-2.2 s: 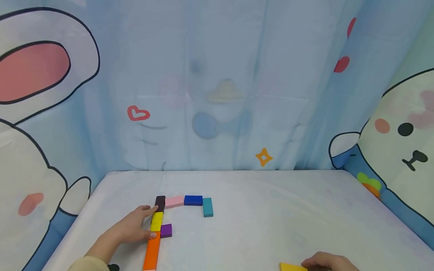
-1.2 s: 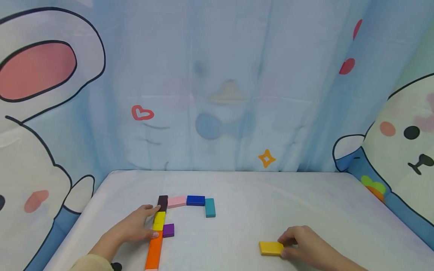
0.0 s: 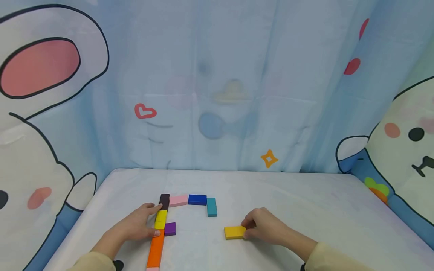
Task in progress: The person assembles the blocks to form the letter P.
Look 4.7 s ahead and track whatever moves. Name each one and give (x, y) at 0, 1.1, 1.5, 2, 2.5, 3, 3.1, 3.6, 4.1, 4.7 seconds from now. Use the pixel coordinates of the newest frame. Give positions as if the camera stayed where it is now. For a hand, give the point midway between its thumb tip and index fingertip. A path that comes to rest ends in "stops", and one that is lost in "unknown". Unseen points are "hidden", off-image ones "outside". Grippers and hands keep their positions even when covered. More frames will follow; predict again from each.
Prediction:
golden yellow rectangular block: (235, 233) (203, 229) (195, 229) (189, 229) stops
right hand: (255, 230) (221, 225) (214, 225) (208, 225) (206, 225) (206, 225) (206, 225) (206, 225) (217, 226) (247, 235)

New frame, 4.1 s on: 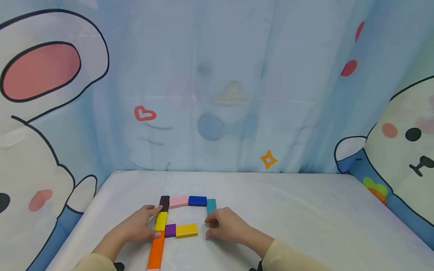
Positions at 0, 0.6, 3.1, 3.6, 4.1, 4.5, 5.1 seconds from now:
red rectangular block: hidden hidden hidden hidden outside (253, 261) (231, 244)
right hand: (217, 227) (247, 235) unknown

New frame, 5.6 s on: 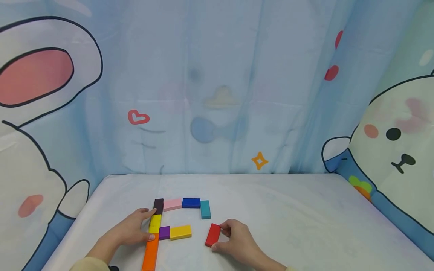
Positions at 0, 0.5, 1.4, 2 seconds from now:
red rectangular block: (213, 235) (206, 230) (202, 227) hidden
right hand: (227, 233) (220, 230) (216, 227) unknown

